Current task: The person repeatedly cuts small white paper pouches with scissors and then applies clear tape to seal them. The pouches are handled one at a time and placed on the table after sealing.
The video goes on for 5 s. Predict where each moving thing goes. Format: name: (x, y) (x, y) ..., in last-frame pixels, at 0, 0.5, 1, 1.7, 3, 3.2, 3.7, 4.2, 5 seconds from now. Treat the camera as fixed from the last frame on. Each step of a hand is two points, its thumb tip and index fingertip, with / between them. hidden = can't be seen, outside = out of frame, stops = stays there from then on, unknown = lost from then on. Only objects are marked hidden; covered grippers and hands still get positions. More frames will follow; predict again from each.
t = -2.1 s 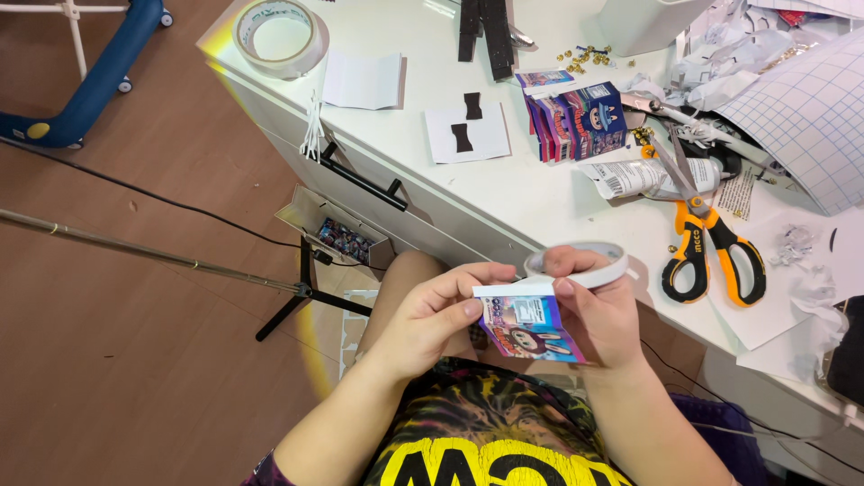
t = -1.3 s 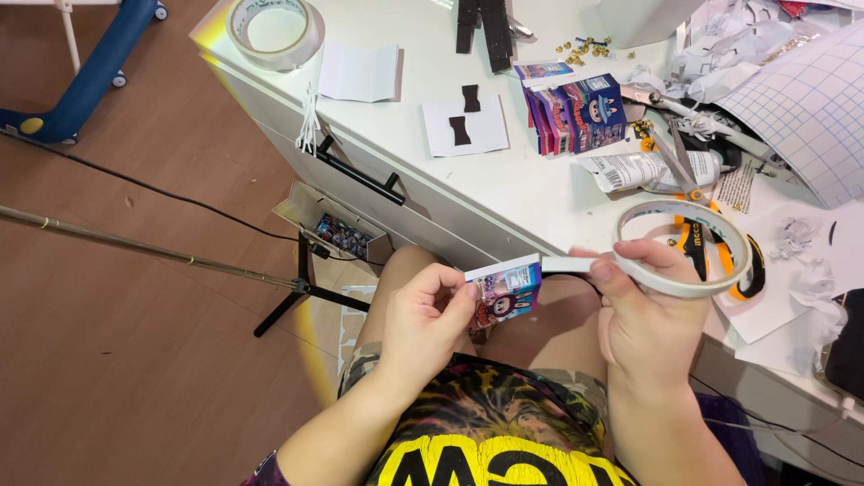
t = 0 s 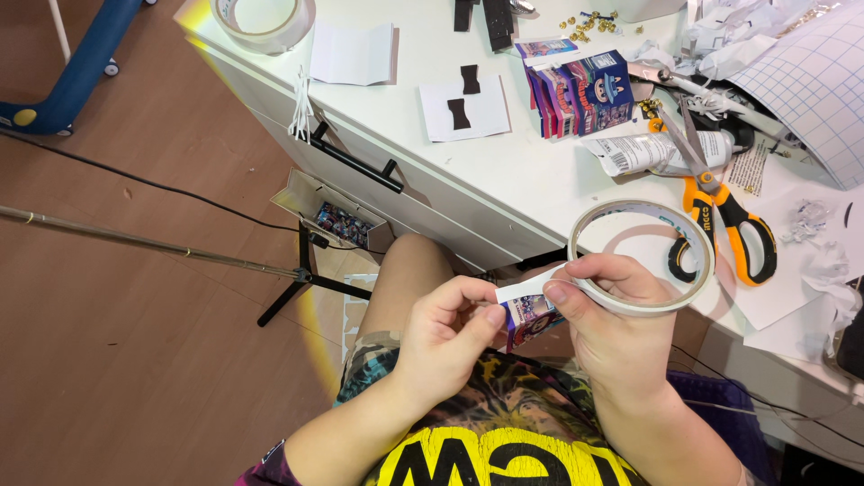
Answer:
colorful printed paper pouch with white back: (529, 312) (527, 314) (526, 305) (529, 307) (528, 322) (526, 315) (531, 306) (470, 241) (458, 214)
thin white tape roll: (640, 257) (645, 263) (666, 246) (651, 239) (649, 266) (659, 262) (608, 226) (565, 196) (558, 193)
left hand: (500, 311)/(502, 304) (498, 303)/(497, 311) (483, 291)/(484, 309) (482, 293)/(481, 310) (523, 303)/(520, 301) (493, 294)/(493, 296) (503, 313)/(514, 285) (472, 246)/(475, 240) (459, 235)/(440, 212)
right hand: (550, 287)/(570, 269) (544, 295)/(566, 275) (563, 257)/(574, 240) (558, 249)/(566, 246) (536, 284)/(551, 277) (546, 279)/(564, 270) (536, 246)/(537, 233) (535, 220)/(554, 240) (697, 252)/(732, 193)

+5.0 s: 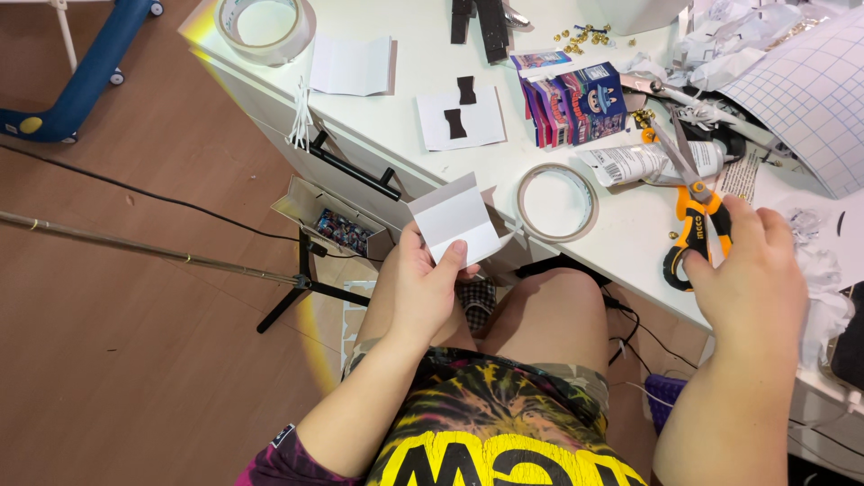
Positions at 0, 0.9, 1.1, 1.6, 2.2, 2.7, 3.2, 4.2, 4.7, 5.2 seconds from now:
colorful printed paper pouch with white back: (458, 223) (440, 207) (450, 210) (461, 213) stops
orange and black scissors: (701, 200) (519, 332) (516, 313) (514, 285) stops
left hand: (459, 243)/(440, 221) (454, 236)/(445, 206) (460, 240)/(448, 204) (464, 240)/(458, 202) (468, 240)/(461, 202) (471, 241)/(468, 205) stops
right hand: (694, 260)/(729, 202) (527, 393)/(497, 314) (530, 383)/(501, 287) (525, 355)/(500, 270) (525, 355)/(503, 265) (523, 353)/(503, 262) (522, 352)/(501, 262) (524, 355)/(501, 263) (526, 357)/(502, 265) (515, 353)/(503, 264)

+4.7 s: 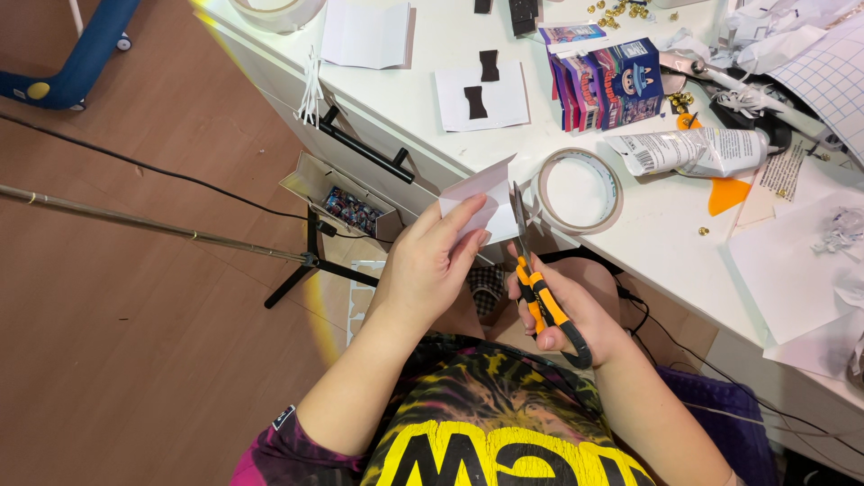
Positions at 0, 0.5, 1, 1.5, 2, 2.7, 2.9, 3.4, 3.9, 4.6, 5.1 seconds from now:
colorful printed paper pouch with white back: (481, 201) (480, 201) (479, 200) (460, 176) (464, 168) (464, 237) (466, 239) (473, 238) (470, 236) stops
orange and black scissors: (529, 277) (530, 277) (527, 274) (524, 280) (521, 308) (508, 310) (507, 311) (507, 309) (509, 307) stops
left hand: (484, 229)/(484, 196) (484, 228)/(485, 194) (485, 226)/(486, 192) (467, 210)/(457, 169) (475, 211)/(391, 148) (478, 231)/(479, 219) (475, 237)/(468, 216) (479, 240)/(468, 232) (480, 239)/(472, 226) (483, 242)/(476, 225) (482, 242)/(479, 227)
right hand: (535, 349)/(514, 252) (524, 344)/(515, 251) (518, 340)/(513, 250) (516, 347)/(513, 253) (527, 376)/(506, 276) (502, 391)/(478, 274) (500, 394)/(475, 281) (499, 392)/(478, 273) (495, 386)/(487, 269) (489, 375)/(492, 273) (490, 366)/(496, 273)

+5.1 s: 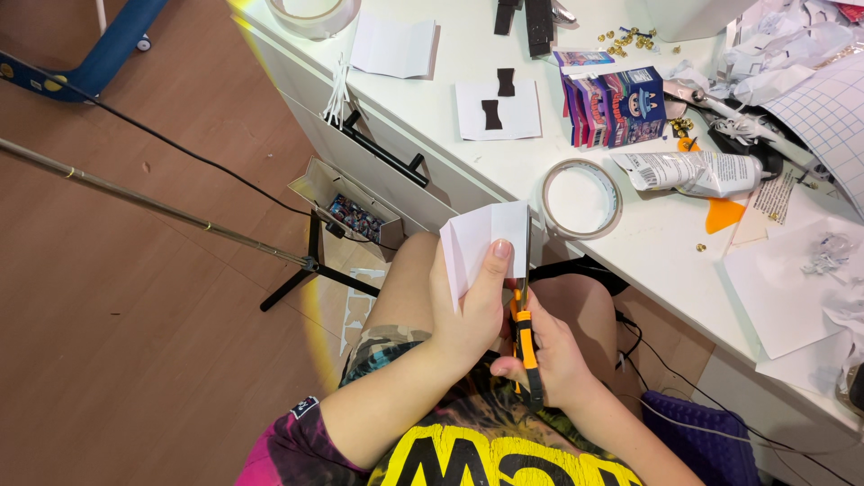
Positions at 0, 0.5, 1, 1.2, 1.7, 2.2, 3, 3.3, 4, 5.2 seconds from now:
colorful printed paper pouch with white back: (485, 244) (500, 249) (505, 251) (506, 250) (513, 240) (659, 113) (634, 108) stops
orange and black scissors: (522, 309) (527, 308) (531, 306) (532, 304) (552, 292) (539, 323) (514, 321) (505, 314) (500, 316) (774, 224)
small white tape offcut: hidden hidden hidden hidden hidden hidden (484, 305) (463, 295) (336, 81) hidden
left hand: (501, 243)/(496, 231) (507, 250)/(499, 237) (514, 256)/(504, 249) (515, 255)/(504, 245) (521, 252)/(507, 235) (607, 88)/(641, 89) (473, 305)/(462, 292) (452, 282)/(443, 291) (295, 86)/(311, 74) (513, 218)/(549, 216)
right hand: (499, 366)/(506, 279) (509, 373)/(506, 277) (503, 360)/(507, 288) (504, 358)/(510, 283) (511, 353)/(519, 270) (500, 377)/(522, 295) (486, 374)/(509, 291) (490, 355)/(505, 286) (487, 367)/(504, 293) (750, 283)/(774, 234)

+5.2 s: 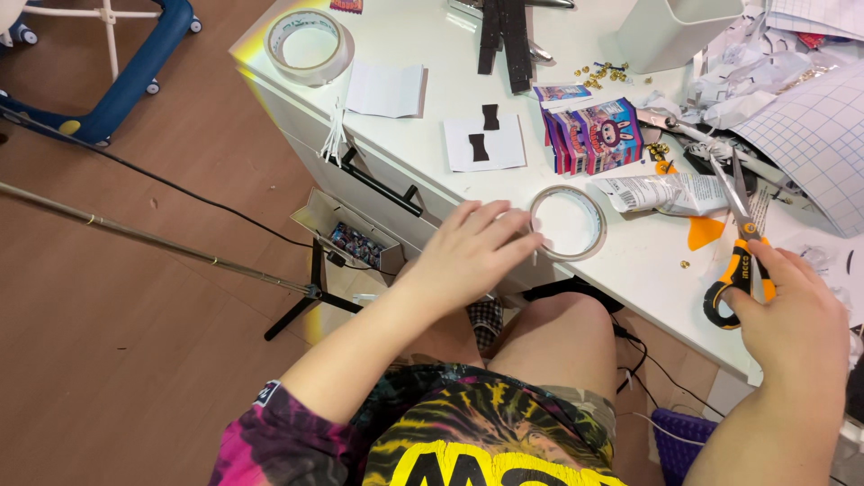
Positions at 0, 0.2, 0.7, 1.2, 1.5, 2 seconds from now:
thin white tape roll: (566, 223) (565, 222) (624, 293) (651, 288) (677, 291) (657, 304)
left hand: (501, 240)/(535, 237) (543, 238)/(545, 247) (563, 281)/(558, 266) (542, 295)/(536, 291) (458, 153)/(446, 152) (396, 116)/(390, 136)
right hand: (733, 293)/(752, 245) (743, 300)/(754, 241) (552, 355)/(565, 264) (570, 302)/(583, 290) (594, 294)/(610, 291) (579, 311)/(599, 300)

